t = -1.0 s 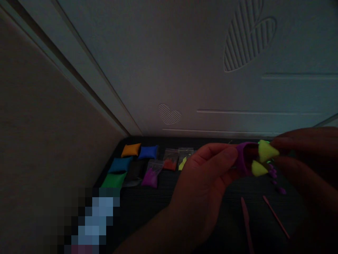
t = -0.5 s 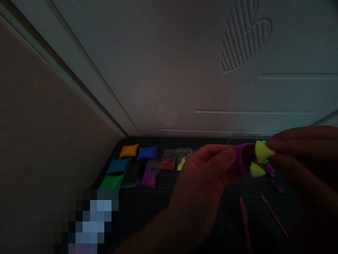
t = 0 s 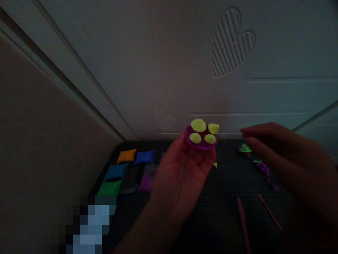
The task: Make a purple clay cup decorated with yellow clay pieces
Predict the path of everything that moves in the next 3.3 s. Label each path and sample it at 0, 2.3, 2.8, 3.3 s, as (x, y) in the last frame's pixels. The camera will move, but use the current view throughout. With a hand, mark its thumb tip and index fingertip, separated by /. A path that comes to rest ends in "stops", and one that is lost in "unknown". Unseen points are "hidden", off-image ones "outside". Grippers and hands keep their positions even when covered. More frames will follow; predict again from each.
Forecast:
purple clay cup with yellow mushrooms: (201, 139) (236, 157) (240, 159) (223, 150)
yellow clay mushroom with brown stem: (215, 165) hidden hidden (209, 140)
left hand: (185, 134)/(196, 127) (240, 177)/(220, 149) (248, 179)/(228, 155) (203, 143)/(218, 136)

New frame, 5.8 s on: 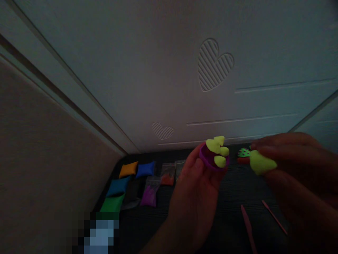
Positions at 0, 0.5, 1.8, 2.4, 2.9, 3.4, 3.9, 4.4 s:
purple clay cup with yellow mushrooms: (213, 157) (211, 165) (213, 167) (218, 169) (219, 170) (198, 151) (187, 146) (213, 161)
yellow clay mushroom with brown stem: (235, 167) (246, 169) (255, 172) (248, 173) (236, 163) (230, 156) (213, 175) hidden
left hand: (201, 157)/(207, 144) (203, 167)/(206, 145) (207, 174)/(204, 149) (216, 180)/(207, 149) (217, 183)/(206, 150) (185, 153)/(189, 140) (175, 148)/(183, 140) (207, 164)/(205, 146)

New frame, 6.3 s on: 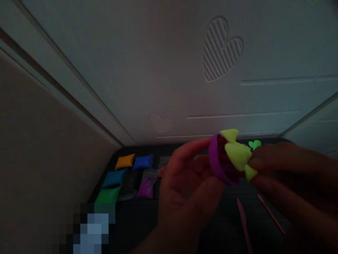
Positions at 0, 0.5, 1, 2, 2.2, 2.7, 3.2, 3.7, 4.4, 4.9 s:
purple clay cup with yellow mushrooms: (222, 160) (223, 158) (217, 155) (216, 152) (221, 158) (220, 159) (224, 159) (227, 163) (224, 160) (223, 164)
left hand: (226, 175)/(211, 142) (230, 174)/(213, 140) (214, 166)/(205, 137) (213, 163)/(206, 138) (219, 171)/(209, 141) (218, 173)/(208, 141) (223, 173)/(211, 142) (230, 181)/(217, 145) (213, 167)/(210, 137) (209, 162)/(212, 143)

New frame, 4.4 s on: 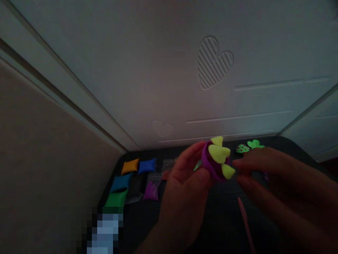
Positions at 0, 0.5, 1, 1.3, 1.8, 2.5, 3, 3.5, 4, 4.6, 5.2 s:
purple clay cup with yellow mushrooms: (216, 162) (216, 166) (215, 165) (213, 166) (216, 168) (215, 166) (212, 166) (216, 167) (214, 164) (226, 172) (225, 172)
left hand: (208, 169)/(204, 144) (204, 165)/(207, 148) (207, 167)/(202, 150) (206, 167)/(199, 150) (209, 171)/(201, 152) (211, 170)/(201, 151) (200, 165)/(196, 153) (206, 173)/(200, 152) (204, 173)/(201, 148) (224, 189)/(219, 157) (222, 185)/(219, 157)
right hand: (242, 185)/(232, 169) (250, 187)/(242, 173) (235, 188)/(232, 164) (226, 184)/(225, 161) (225, 183)/(224, 160) (225, 183)/(225, 160) (225, 188)/(227, 157) (229, 189)/(235, 151) (245, 193)/(251, 153) (247, 180)/(245, 164) (243, 177)/(243, 161)

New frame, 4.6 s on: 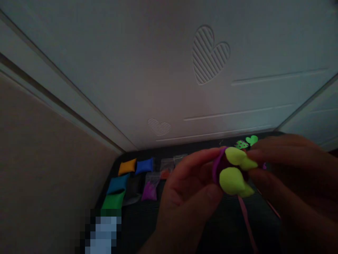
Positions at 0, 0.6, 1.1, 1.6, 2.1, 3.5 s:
purple clay cup with yellow mushrooms: (226, 168) (226, 168) (194, 148) (188, 142) (195, 144) (201, 158)
yellow clay mushroom with brown stem: hidden hidden (212, 168) (211, 168) (212, 166) (228, 155)
left hand: (225, 187)/(219, 152) (222, 182)/(218, 152) (180, 146)/(188, 137) (175, 146)/(183, 136) (198, 158)/(195, 136) (188, 172)/(206, 148)
right hand: (249, 176)/(247, 158) (244, 173)/(244, 155) (220, 149)/(214, 147) (212, 166)/(211, 168) (211, 164)/(210, 165) (233, 159)/(225, 148)

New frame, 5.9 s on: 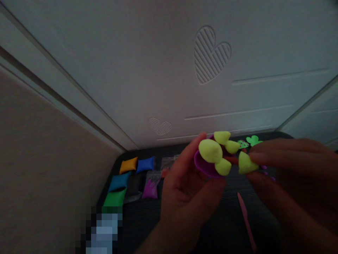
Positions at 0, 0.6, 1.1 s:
purple clay cup with yellow mushrooms: (212, 160) (211, 153) (203, 150)
yellow clay mushroom with brown stem: (246, 164) (231, 158) (219, 156)
left hand: (226, 178)/(204, 138) (220, 174)/(204, 133) (206, 156)/(197, 133)
right hand: (248, 186)/(248, 160) (241, 178)/(232, 157) (228, 168)/(221, 157)

